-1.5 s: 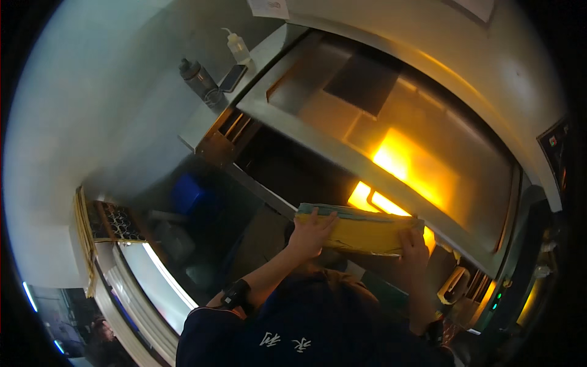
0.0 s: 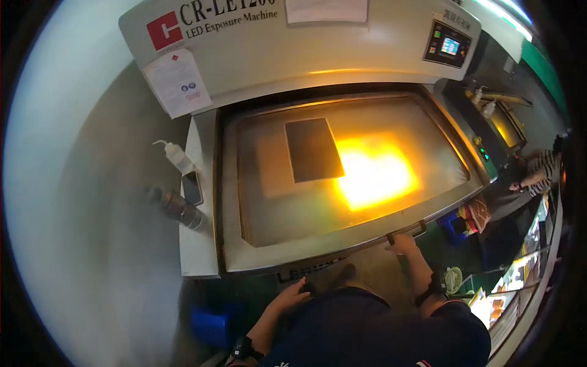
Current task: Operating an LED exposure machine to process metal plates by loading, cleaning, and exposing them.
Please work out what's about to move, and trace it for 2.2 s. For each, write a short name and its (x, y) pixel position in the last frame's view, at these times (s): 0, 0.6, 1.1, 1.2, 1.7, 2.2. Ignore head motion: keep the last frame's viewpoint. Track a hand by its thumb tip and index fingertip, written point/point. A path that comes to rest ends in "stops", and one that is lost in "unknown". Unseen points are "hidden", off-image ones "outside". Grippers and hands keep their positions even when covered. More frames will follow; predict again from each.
hinged translucent exposure frame lid: (349, 174) (367, 152) (383, 124) (386, 121) (365, 126) (353, 134)
dark rectangular metal plate: (314, 150) (314, 150) (327, 169) (330, 173) (342, 193) (375, 222)
left hand: (312, 291)/(305, 274) (295, 221)/(282, 178) (239, 176)/(260, 133) (235, 164)/(256, 122) (293, 163)/(282, 139) (313, 244)/(315, 231)
right hand: (389, 250)/(399, 243) (372, 238)/(374, 217) (349, 186)/(353, 177) (355, 182)/(361, 176) (360, 200)/(370, 200) (374, 266)/(374, 266)

